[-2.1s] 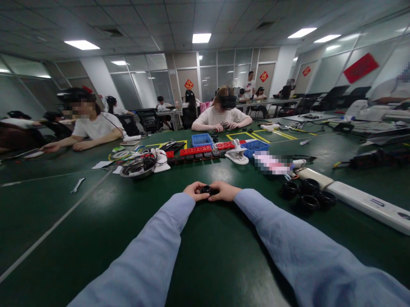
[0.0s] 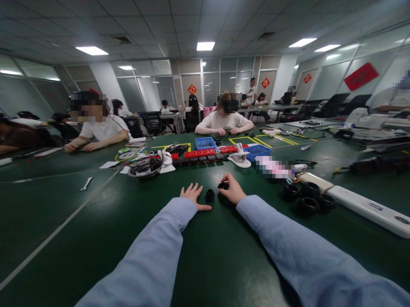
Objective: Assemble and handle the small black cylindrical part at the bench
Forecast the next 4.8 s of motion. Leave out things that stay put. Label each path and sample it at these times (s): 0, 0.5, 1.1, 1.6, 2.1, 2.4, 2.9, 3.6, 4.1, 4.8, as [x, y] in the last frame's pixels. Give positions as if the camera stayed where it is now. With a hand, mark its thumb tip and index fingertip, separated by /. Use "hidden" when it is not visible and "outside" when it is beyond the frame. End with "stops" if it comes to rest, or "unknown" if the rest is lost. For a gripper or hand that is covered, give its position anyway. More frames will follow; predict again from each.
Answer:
black ring collar: [224, 186] [223, 187] [214, 188] [209, 194] [211, 192] [211, 192] [212, 193] [213, 193] [214, 191] [217, 192]
left hand: [209, 209]/[202, 186] [209, 209]/[202, 187] [210, 209]/[203, 187] [212, 206]/[207, 189] [213, 203]/[209, 192] [213, 201]/[208, 194] [212, 201]/[210, 194] [215, 202]/[212, 195] [216, 201]/[209, 197] [220, 204]/[212, 197]
right hand: [220, 189]/[222, 181] [220, 192]/[222, 183] [209, 193]/[211, 181] [207, 201]/[202, 189] [212, 195]/[207, 189] [214, 196]/[206, 187] [214, 197]/[206, 192] [216, 199]/[208, 193] [208, 191]/[219, 190] [215, 197]/[213, 188]

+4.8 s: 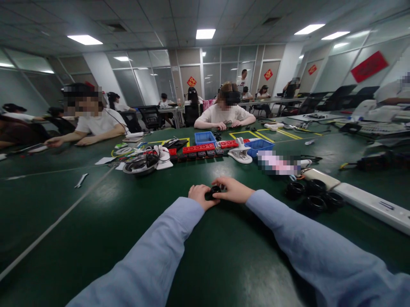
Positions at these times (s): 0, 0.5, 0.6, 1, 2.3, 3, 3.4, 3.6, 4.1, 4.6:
black ring collar: [217, 189] [215, 192] [215, 194] [210, 196] [220, 191] [217, 190] [210, 196] [210, 196] [217, 192] [210, 195]
right hand: [214, 196]/[212, 185] [216, 196]/[208, 193] [220, 196]/[209, 197] [220, 186]/[212, 186] [217, 199]/[210, 186] [212, 195]/[215, 187] [219, 199]/[209, 189] [218, 200]/[209, 190] [210, 200]/[216, 187] [217, 200]/[210, 190]

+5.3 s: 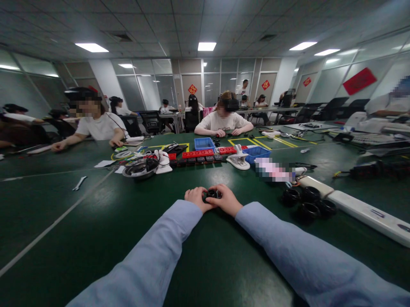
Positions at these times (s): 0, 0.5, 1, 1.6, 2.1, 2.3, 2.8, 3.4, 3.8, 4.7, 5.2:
black ring collar: [213, 195] [213, 195] [208, 199] [213, 193] [207, 197] [207, 198] [207, 194] [206, 194] [205, 200] [206, 195] [205, 200]
left hand: [214, 205]/[206, 193] [213, 203]/[206, 198] [210, 208]/[207, 198] [212, 201]/[207, 193] [212, 205]/[207, 198] [211, 207]/[207, 199] [211, 201]/[207, 195] [211, 200]/[206, 196] [207, 209]/[205, 201] [210, 201]/[205, 196] [209, 210]/[206, 200]

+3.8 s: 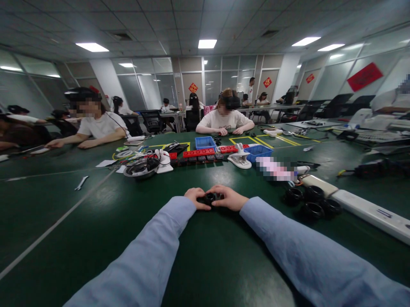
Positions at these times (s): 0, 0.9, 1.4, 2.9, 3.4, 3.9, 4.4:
left hand: [209, 209]/[207, 200] [212, 201]/[206, 195] [210, 210]/[207, 200] [211, 206]/[209, 196] [210, 202]/[208, 196] [213, 200]/[205, 192] [210, 206]/[208, 196]
right hand: [213, 205]/[206, 195] [211, 198]/[210, 189] [214, 204]/[207, 193] [213, 200]/[208, 191] [213, 197]/[209, 187] [208, 197]/[213, 186] [211, 201]/[208, 193]

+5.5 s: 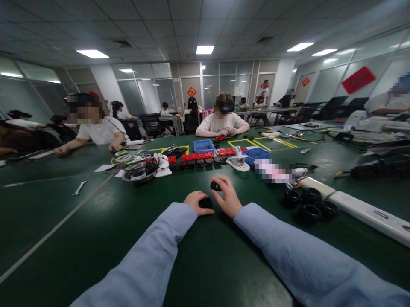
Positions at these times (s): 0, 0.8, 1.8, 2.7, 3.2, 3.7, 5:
black threaded cylindrical sleeve: [215, 186] [218, 195] [217, 198] [217, 198] [217, 198] [217, 198] hidden
black ring collar: [206, 203] [201, 199] [206, 215] [340, 254] [344, 228] hidden hidden
left hand: [214, 213]/[209, 201] [208, 207]/[202, 192] [213, 222]/[202, 213] [219, 245]/[214, 226] [218, 242]/[214, 226] [218, 242]/[214, 226] [216, 238]/[214, 225]
right hand: [215, 192]/[212, 180] [215, 194]/[219, 187] [213, 222]/[217, 211] [327, 256]/[323, 240] [334, 233]/[342, 220] unknown

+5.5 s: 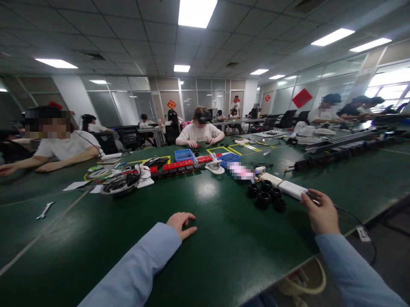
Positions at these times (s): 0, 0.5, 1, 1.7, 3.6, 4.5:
black threaded cylindrical sleeve: [312, 197] [299, 200] [295, 202] [288, 203] hidden hidden
black cylindrical part with collar: [252, 190] [252, 190] [252, 190] [252, 190] [227, 191] [174, 208]
left hand: [196, 228]/[194, 220] [196, 227]/[195, 219] [196, 227]/[195, 219] [196, 227]/[194, 219] [232, 196]/[224, 191] [178, 217]/[175, 206]
right hand: [304, 194]/[309, 190] [289, 198]/[298, 195] [284, 200]/[293, 200] [280, 204]/[287, 199] [298, 201]/[297, 205] [182, 201]/[182, 205]

